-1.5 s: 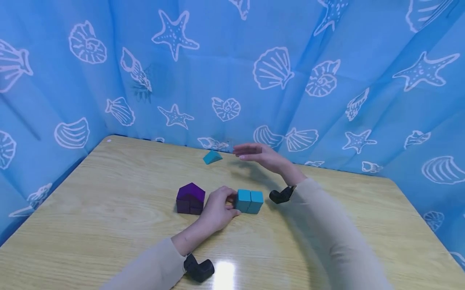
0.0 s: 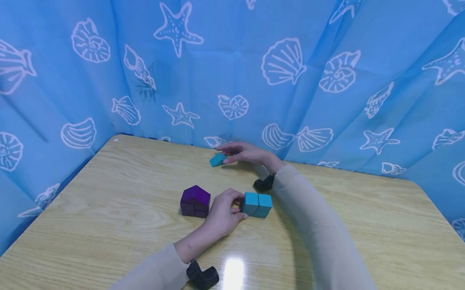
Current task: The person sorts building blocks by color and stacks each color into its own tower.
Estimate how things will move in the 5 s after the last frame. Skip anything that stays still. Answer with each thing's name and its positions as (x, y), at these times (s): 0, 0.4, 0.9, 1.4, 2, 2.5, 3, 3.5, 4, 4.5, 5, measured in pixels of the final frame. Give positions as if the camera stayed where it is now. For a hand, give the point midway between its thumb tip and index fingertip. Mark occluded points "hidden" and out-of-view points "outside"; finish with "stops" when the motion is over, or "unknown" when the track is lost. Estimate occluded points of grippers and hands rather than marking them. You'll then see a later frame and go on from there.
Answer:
teal triangular block: (218, 160) (219, 162) (224, 161) (236, 160) (243, 165) (253, 175) (256, 188) (259, 194) (258, 196) stops
right hand: (225, 155) (225, 161) (230, 160) (243, 159) (249, 165) (261, 175) (263, 188) (266, 195) (266, 197) stops

